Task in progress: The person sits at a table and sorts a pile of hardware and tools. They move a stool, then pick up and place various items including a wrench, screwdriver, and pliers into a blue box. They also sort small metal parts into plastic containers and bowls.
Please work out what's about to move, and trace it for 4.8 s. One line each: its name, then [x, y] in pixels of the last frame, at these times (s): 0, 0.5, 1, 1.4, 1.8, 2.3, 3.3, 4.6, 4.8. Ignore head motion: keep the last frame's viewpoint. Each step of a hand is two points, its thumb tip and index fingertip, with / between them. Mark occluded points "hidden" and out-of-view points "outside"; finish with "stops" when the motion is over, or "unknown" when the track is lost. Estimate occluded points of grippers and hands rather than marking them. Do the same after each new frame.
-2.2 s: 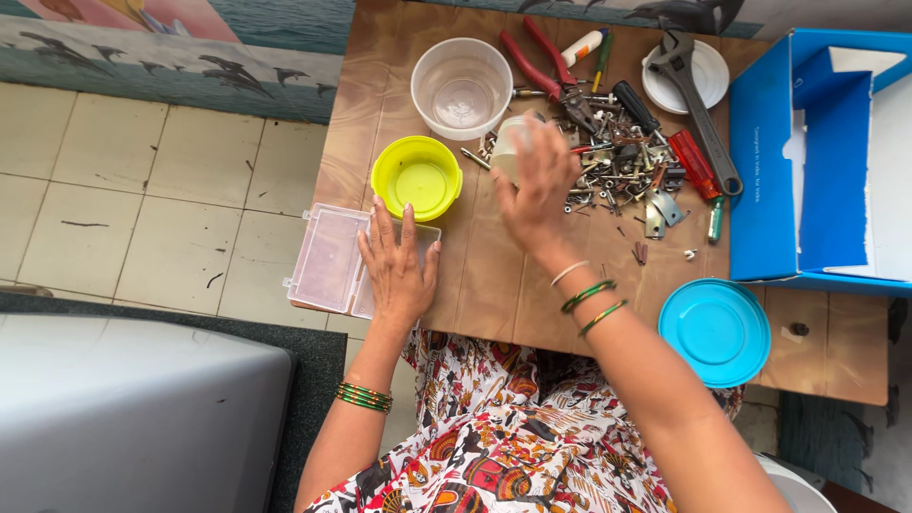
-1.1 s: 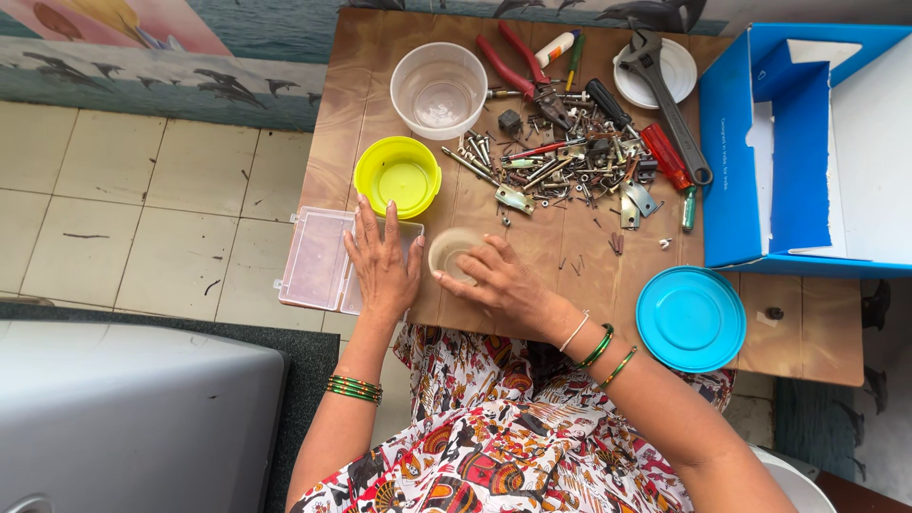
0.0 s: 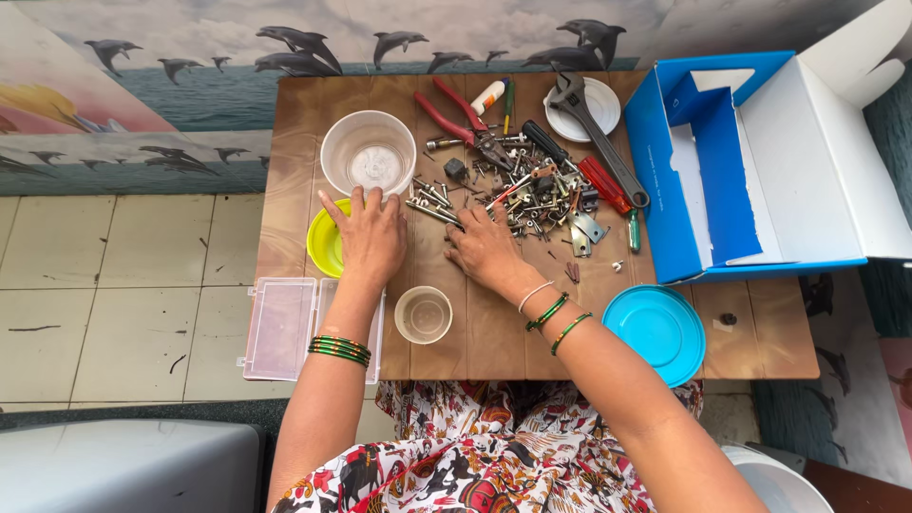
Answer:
small translucent plastic cup: [423, 315] [423, 315] [423, 315] [423, 315] [423, 315] [423, 315] [431, 291] [419, 254] [419, 254]
round white lid: [583, 110] [583, 110] [583, 110] [583, 110] [578, 123] [563, 129] [513, 253] [430, 328] [430, 334]
left hand: [401, 218]/[394, 201] [451, 248]/[440, 215] [453, 300]/[436, 259] [454, 329]/[426, 271] [464, 326]/[436, 265] [466, 330]/[439, 264] [445, 312]/[436, 249] [450, 337]/[444, 308] [495, 350]/[494, 321]
right hand: [448, 255]/[449, 227] [526, 180]/[535, 168] [547, 158]/[577, 167] [539, 164]/[575, 174] [538, 173]/[567, 169] [576, 137]/[594, 119] [548, 277]/[545, 267] [501, 353]/[495, 337] [523, 332]/[523, 318]

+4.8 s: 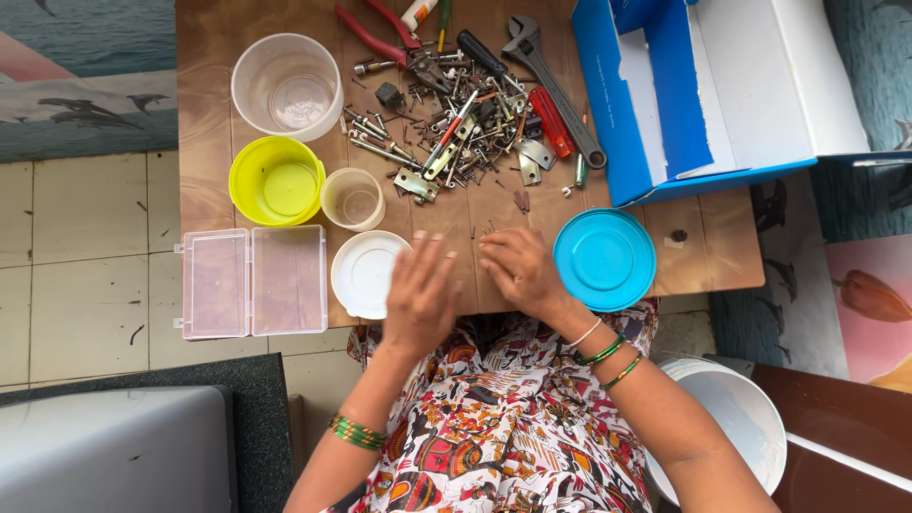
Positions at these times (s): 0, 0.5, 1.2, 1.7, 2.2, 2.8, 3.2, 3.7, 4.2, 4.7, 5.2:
round white lid: [372, 274] [372, 274] [372, 274] [372, 274] [372, 274] [393, 248] [434, 221] [535, 16] [553, 11] [579, 59] [541, 33]
adjustable wrench: [559, 94] [559, 94] [559, 94] [559, 94] [559, 94] [559, 94] [542, 89] [528, 110] [498, 109] stops
blue cardboard box: [681, 90] [681, 90] [681, 90] [681, 90] [681, 90] [681, 90] [681, 90] [681, 90] [681, 90] [701, 71] [695, 98]
black-handled screwdriver: [482, 54] [482, 54] [482, 54] [482, 54] [482, 54] [508, 54] [479, 57] stops
red screwdriver handle: [550, 121] [550, 121] [550, 121] [550, 121] [550, 121] [530, 138] [524, 143] [537, 162] stops
left hand: [457, 285]/[453, 255] [491, 281]/[487, 251] [448, 274]/[444, 246] [439, 281]/[422, 254] [442, 288]/[429, 276] [428, 281]/[423, 275] [450, 277]/[449, 270] [519, 90]/[526, 78] [537, 73]/[535, 73] [566, 115]/[568, 108] [533, 80]/[542, 75]
right hand: [485, 263]/[484, 249] [502, 258]/[498, 241] [461, 290]/[450, 270] [514, 132]/[525, 104] [506, 112]/[513, 74] [514, 116]/[518, 97] [534, 136]/[526, 111] [535, 124]/[539, 97] [600, 135]/[613, 112] [655, 190]/[681, 175] [618, 191]/[631, 173]

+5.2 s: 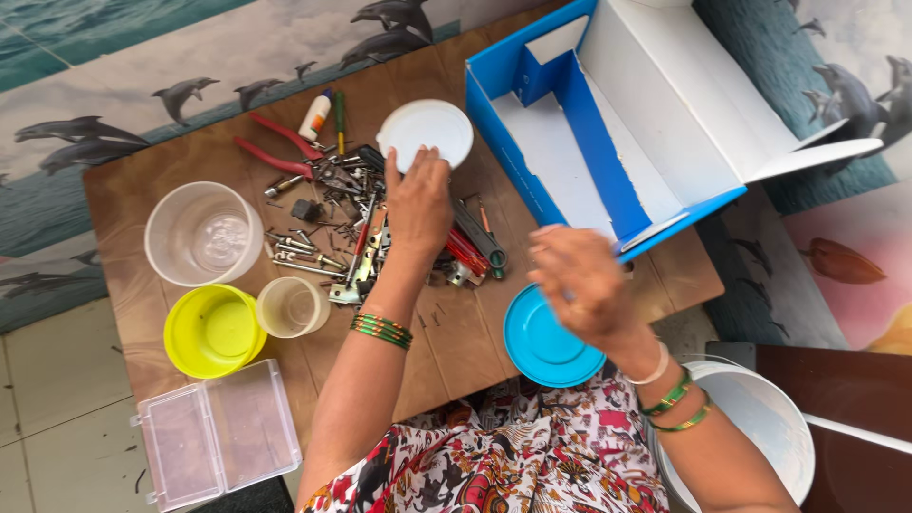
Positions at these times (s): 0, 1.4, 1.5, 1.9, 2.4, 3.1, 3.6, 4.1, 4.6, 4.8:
round white lid: [426, 135] [442, 153] stops
adjustable wrench: [465, 222] [465, 222] [465, 222] [465, 222] [465, 222] [422, 207] [425, 205] [433, 188] [626, 116] [665, 123]
red screwdriver handle: [466, 252] [466, 252] [466, 252] [439, 256] [464, 252] [448, 281] stops
left hand: [435, 175]/[442, 167] [420, 197]/[423, 179] [403, 227]/[401, 207] [424, 311]/[417, 285] [425, 319]/[417, 291] [425, 315]/[413, 285] [421, 317]/[412, 287] [424, 316]/[413, 284] [478, 306]/[463, 265] [555, 287]/[539, 231]
right hand: [533, 270]/[540, 250] [438, 214]/[432, 201] [443, 217]/[441, 205] [450, 278]/[443, 242] [473, 253]/[466, 232] [460, 247]/[462, 226] [444, 240]/[458, 218] [467, 239]/[474, 216] [635, 189]/[653, 159] [671, 174]/[689, 147]

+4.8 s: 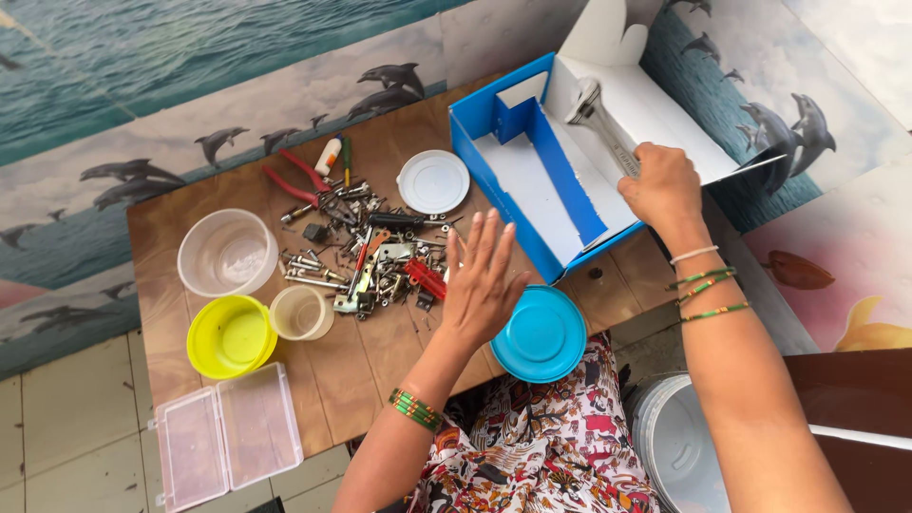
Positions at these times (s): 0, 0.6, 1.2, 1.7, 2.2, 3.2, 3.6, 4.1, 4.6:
adjustable wrench: [614, 140] [589, 151] [568, 155] [569, 152] [568, 151] [569, 169] stops
black-handled screwdriver: [396, 221] [396, 221] [396, 221] [396, 221] [396, 221] [396, 221] [396, 221] [395, 228] [444, 226]
left hand: [527, 276]/[508, 225] [567, 234]/[548, 192] [561, 231]/[536, 183] [561, 230]/[537, 182] [562, 231]/[539, 180] [405, 319]/[371, 294] [410, 320]/[382, 294] [410, 322]/[382, 296] [402, 319]/[383, 297]
right hand: [624, 181]/[637, 158] [597, 176]/[608, 153] [548, 183]/[555, 168] [551, 187]/[554, 172] [548, 184]/[556, 170] [426, 294]/[425, 272] [409, 258]/[410, 244] [400, 245]/[400, 221] [441, 228]/[447, 215]

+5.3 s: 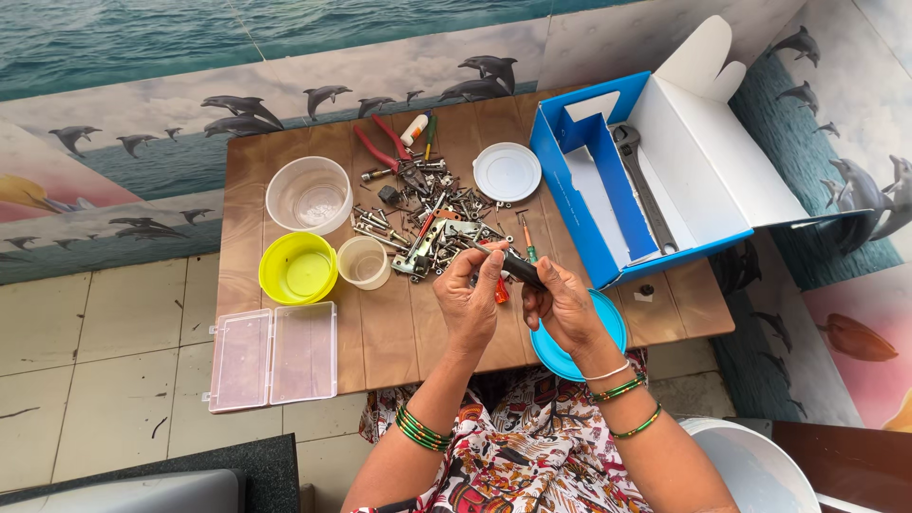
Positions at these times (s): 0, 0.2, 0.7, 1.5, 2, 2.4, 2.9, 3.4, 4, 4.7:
black-handled screwdriver: [519, 268] [519, 265] [656, 227] [674, 220] stops
small green tester screwdriver: [530, 248] [530, 248] [530, 248] [530, 248] [526, 255] [529, 249] [680, 211] [643, 198] stops
left hand: [497, 253]/[501, 254] [492, 243]/[502, 246] [543, 247]/[545, 244] [466, 281]/[462, 264] [494, 299]/[485, 272] [502, 309]/[496, 274] [559, 302]/[559, 264] [501, 308]/[502, 276] [433, 294]/[415, 270] [414, 291]/[392, 270]
right hand: [549, 261]/[523, 278] [546, 268]/[533, 277] [678, 245]/[685, 232] [512, 277]/[517, 268] [527, 273]/[533, 254] [542, 253]/[544, 248] [687, 221]/[700, 219] [588, 237]/[593, 231] [461, 270]/[460, 262] [412, 243]/[407, 243]

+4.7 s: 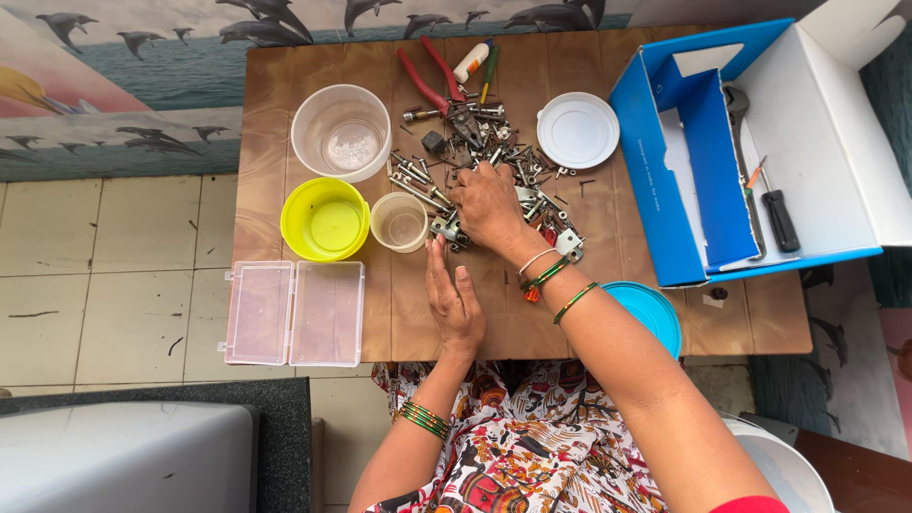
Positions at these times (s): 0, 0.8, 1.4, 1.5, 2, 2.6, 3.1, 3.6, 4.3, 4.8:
red screwdriver handle: [540, 266] [540, 266] [540, 266] [540, 266] [540, 266] [552, 264] [556, 260] [555, 262] [576, 239] [606, 215]
long silver metal rod: [419, 194] [449, 177] [725, 191] [735, 175] hidden hidden hidden hidden hidden hidden
screwdriver shaft with red sleeve: [480, 183] [480, 183] [480, 183] [480, 183] [480, 183] [480, 183] [490, 171] [493, 160] [497, 149] [517, 200]
left hand: [460, 268]/[434, 240] [463, 266]/[439, 236] [522, 287]/[521, 257] [523, 286]/[522, 257] [431, 310]/[423, 285] [434, 287]/[432, 279] [486, 198]/[483, 186] [478, 180]/[476, 173] [496, 170]/[487, 161] [510, 207]/[523, 201]
right hand: [457, 203]/[450, 202] [477, 189]/[479, 190] [731, 203]/[737, 205] [742, 191]/[749, 193] [592, 266]/[595, 252] [541, 288]/[538, 271] [554, 258]/[553, 244] [541, 270]/[562, 228] [574, 244]/[572, 214] [572, 202]/[582, 195]

